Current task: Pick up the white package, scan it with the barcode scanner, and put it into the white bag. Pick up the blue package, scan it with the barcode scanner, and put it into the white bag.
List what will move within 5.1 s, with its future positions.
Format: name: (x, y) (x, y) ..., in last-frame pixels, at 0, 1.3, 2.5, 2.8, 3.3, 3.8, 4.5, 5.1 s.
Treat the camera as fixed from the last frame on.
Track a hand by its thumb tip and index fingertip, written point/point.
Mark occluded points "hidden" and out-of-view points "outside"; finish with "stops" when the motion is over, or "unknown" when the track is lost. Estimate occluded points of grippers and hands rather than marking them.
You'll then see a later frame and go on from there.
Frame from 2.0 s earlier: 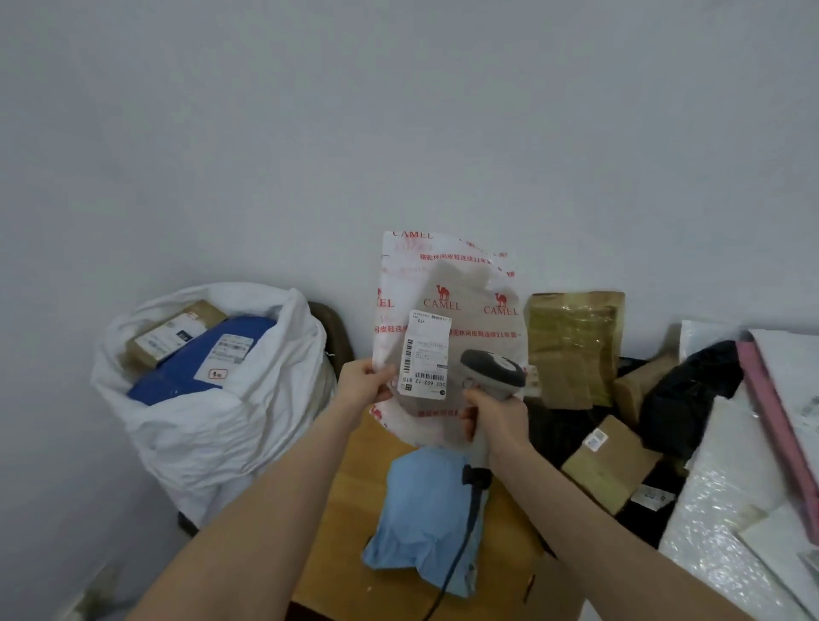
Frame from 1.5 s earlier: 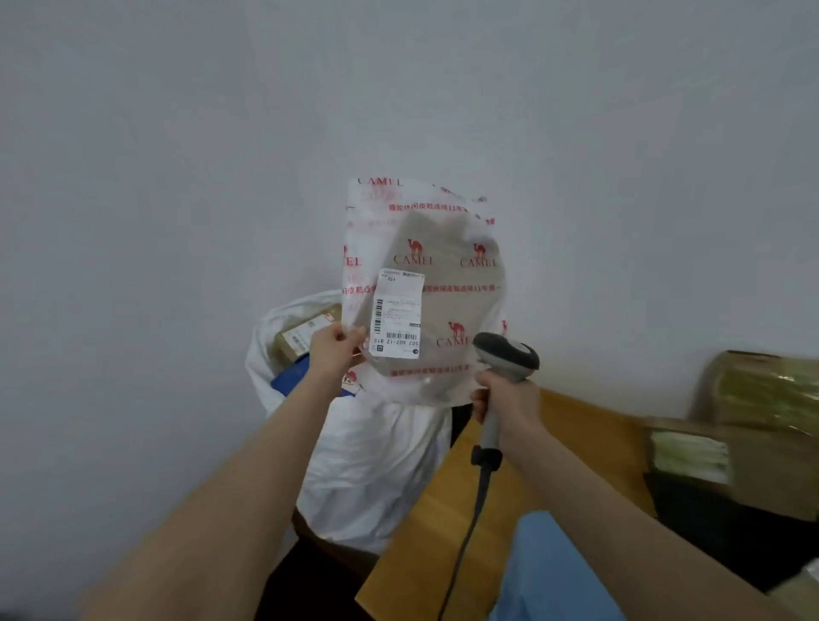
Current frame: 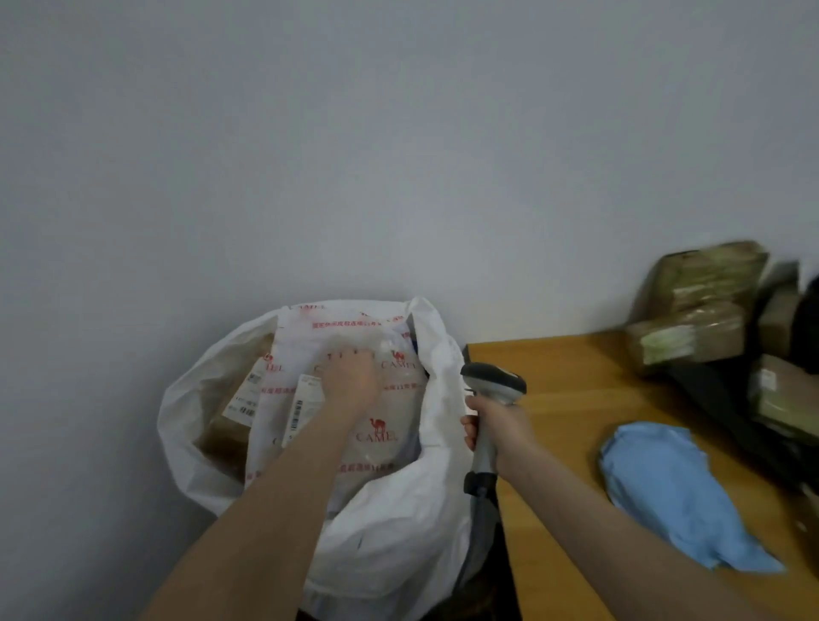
white package with red camel print: (352, 416) (367, 403) stops
barcode scanner: (491, 397) outside (661, 427) (657, 424) (695, 442) (799, 434) outside (770, 401)
light blue package: (676, 495) (693, 505) (591, 441) (619, 493) (623, 485) (663, 421) (657, 418) (640, 395)
left hand: (377, 368)/(369, 360) (665, 486)/(633, 488) (566, 438)/(533, 409) (572, 441)/(566, 408) (600, 466)/(573, 460) (638, 417)/(607, 404) (638, 413)/(597, 396) (610, 394)/(587, 385)
right hand: (462, 405)/(462, 412) (792, 480)/(811, 491) (637, 427)/(646, 435) (639, 429)/(643, 434) (669, 444)/(669, 449) (766, 446)/(780, 458) (813, 484)/(804, 487) (738, 426)/(754, 434)

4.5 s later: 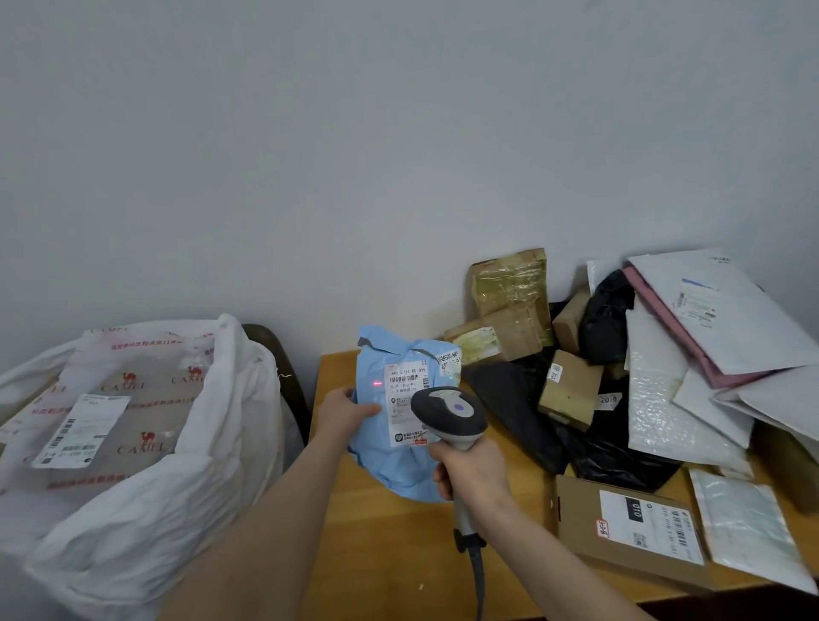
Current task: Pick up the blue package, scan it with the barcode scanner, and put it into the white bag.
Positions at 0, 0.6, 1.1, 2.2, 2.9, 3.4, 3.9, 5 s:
barcode scanner: (452, 430) (404, 387) (218, 355) (136, 343) (130, 364) (128, 357) (80, 398) (201, 348)
light blue package: (404, 410) (351, 391) (66, 359) (146, 408) (134, 410) (136, 407) (121, 387) (91, 394)
large white woven bag: (154, 467) (154, 467) (154, 467) (154, 467) (179, 456) (158, 445) (181, 453) (148, 459)
left hand: (379, 406)/(359, 394) (321, 391)/(304, 385) (18, 359)/outside (135, 382)/(138, 377) (64, 374)/(71, 380) outside outside outside
right hand: (433, 454)/(432, 458) (379, 411)/(381, 416) (198, 375)/(198, 381) (132, 368)/(135, 364) (129, 378)/(141, 379) (122, 374)/(135, 373) (85, 419)/(95, 413) (186, 374)/(202, 368)

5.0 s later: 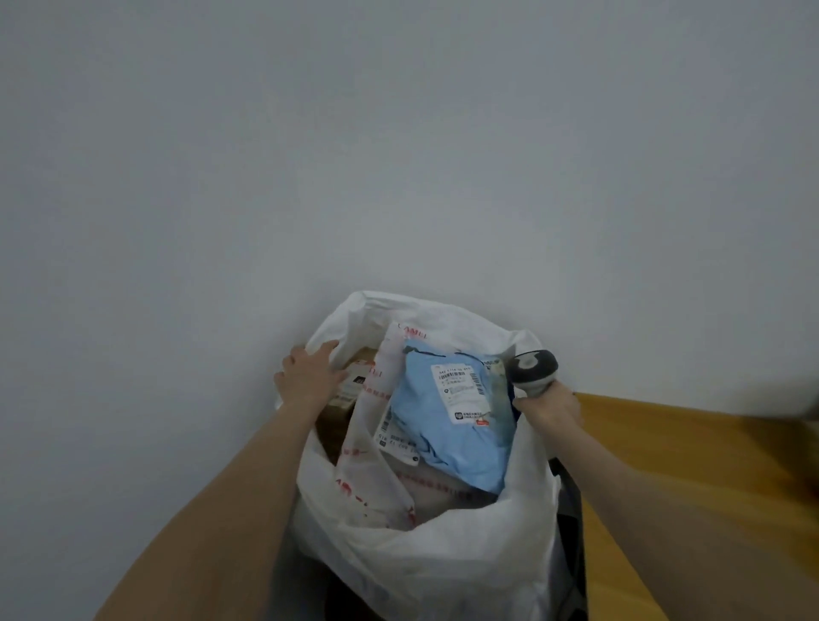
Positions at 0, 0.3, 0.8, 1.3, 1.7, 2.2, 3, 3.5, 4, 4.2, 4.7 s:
barcode scanner: (534, 375) (521, 376) (543, 271) (537, 304) (536, 325) (538, 344) (489, 422) (582, 412) (637, 414) (650, 401) (607, 320)
large white woven bag: (429, 467) (437, 473) (437, 419) (439, 435) (439, 447) (437, 455) (435, 463) (433, 456) (428, 459) (434, 461) (426, 444)
left hand: (346, 366)/(331, 338) (340, 366)/(338, 337) (304, 271)/(310, 256) (292, 310)/(296, 285) (305, 334)/(293, 305) (326, 380)/(291, 351) (407, 519)/(369, 456) (447, 436)/(426, 440) (543, 438)/(534, 433) (562, 411)/(560, 413) (508, 320)/(499, 310)
right hand: (514, 401)/(530, 399) (514, 399)/(524, 394) (534, 299)/(539, 294) (535, 334)/(536, 329) (535, 351)/(536, 346) (537, 374)/(549, 361) (486, 465)/(492, 456) (554, 430)/(574, 422) (605, 428)/(619, 430) (617, 414)/(633, 416) (580, 330)/(594, 335)

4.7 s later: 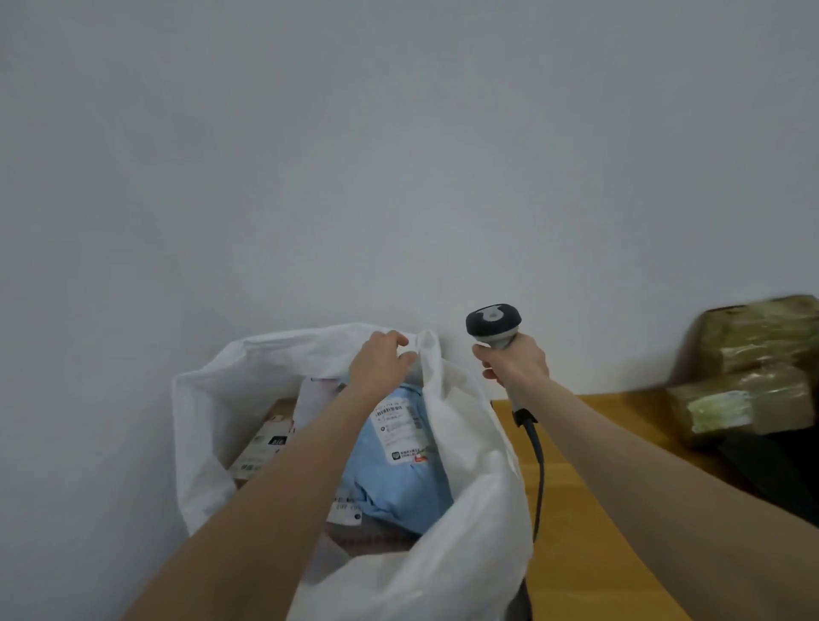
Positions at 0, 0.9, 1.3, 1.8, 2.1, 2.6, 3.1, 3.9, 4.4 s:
barcode scanner: (496, 333) (449, 305) (431, 306) (431, 306) (379, 296) (370, 302) (452, 361) (473, 398) (514, 369)
large white woven bag: (358, 487) (381, 455) (383, 463) (389, 459) (386, 460) (384, 463) (375, 496) (363, 516) (361, 507)
left hand: (411, 348)/(402, 339) (324, 296)/(316, 310) (330, 349)/(323, 351) (311, 316)/(313, 311) (284, 345)/(268, 322) (257, 342)/(242, 320) (229, 430)/(164, 441) (295, 428)/(278, 416) (418, 469)/(399, 454)
right hand: (475, 347)/(488, 349) (450, 328)/(455, 319) (437, 330)/(438, 323) (436, 329)/(440, 322) (392, 317)/(390, 309) (383, 323)/(383, 317) (446, 382)/(465, 379) (473, 433)/(479, 425) (495, 394)/(510, 391)

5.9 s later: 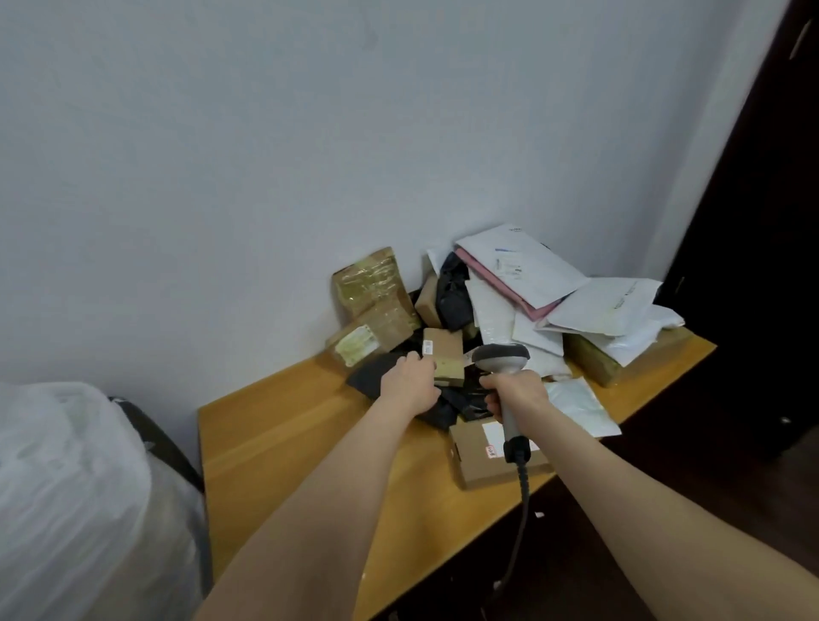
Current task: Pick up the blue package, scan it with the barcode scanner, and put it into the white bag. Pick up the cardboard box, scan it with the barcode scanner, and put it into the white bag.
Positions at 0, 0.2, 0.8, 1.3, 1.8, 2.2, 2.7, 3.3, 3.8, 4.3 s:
barcode scanner: (504, 373) (536, 361) (552, 398) (521, 347) (482, 311) (449, 311) (420, 330) (406, 340) (394, 340) (360, 329)
flat cardboard box with white label: (490, 449) (490, 449) (511, 443) (492, 393) (457, 338) (423, 338) (384, 358) (366, 370) (358, 369) (330, 363)
left hand: (439, 385)/(430, 361) (466, 388)/(457, 369) (469, 418)/(447, 418) (461, 400)/(428, 395) (430, 371)/(409, 369) (398, 357)/(383, 364) (370, 382)/(349, 380) (356, 395)/(335, 391) (347, 393)/(326, 390) (320, 387)/(297, 388)
right hand: (481, 384)/(490, 389) (515, 375)/(524, 381) (542, 417)/(546, 414) (512, 366)/(513, 360) (468, 328)/(467, 322) (438, 332)/(436, 321) (412, 354)/(411, 357) (400, 367)/(398, 373) (386, 364)/(384, 373) (347, 353)/(349, 352)

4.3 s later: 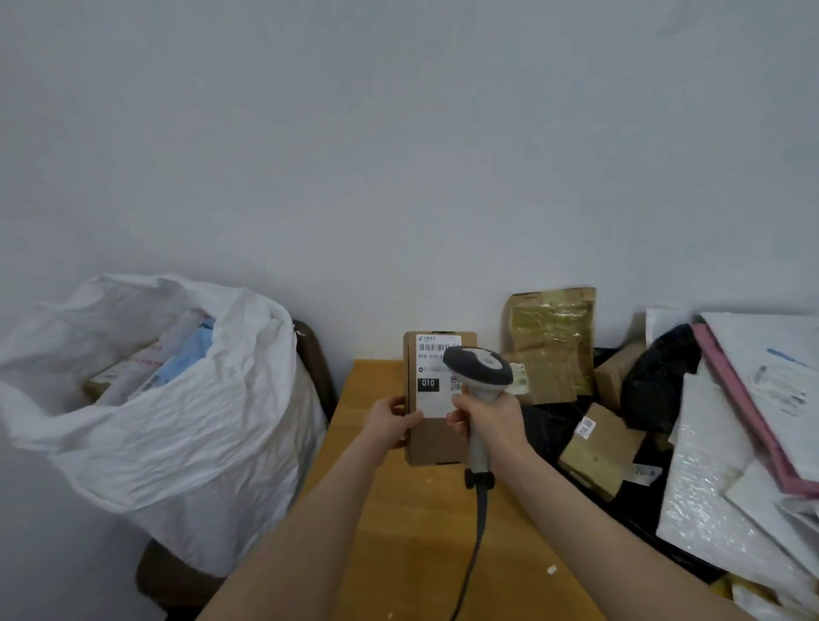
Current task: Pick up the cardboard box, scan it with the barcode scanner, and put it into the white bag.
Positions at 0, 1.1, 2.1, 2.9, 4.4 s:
barcode scanner: (479, 383) (187, 294) (307, 328) (596, 419) (626, 383)
flat cardboard box with white label: (439, 397) (107, 340) (83, 356) hidden hidden
tape-wrapped cardboard box: (537, 376) (537, 376) (537, 376) (500, 369) (565, 347)
large white woven bag: (173, 416) (173, 416) (151, 405) (239, 402) (239, 402)
left hand: (422, 413)/(406, 399) (97, 344)/(94, 346) (225, 284)/(236, 273) (494, 393)/(499, 373) (498, 387)/(486, 386)
right hand: (452, 401)/(455, 402) (173, 307)/(179, 310) (289, 330)/(291, 335) (565, 418)/(565, 425) (595, 381)/(604, 383)

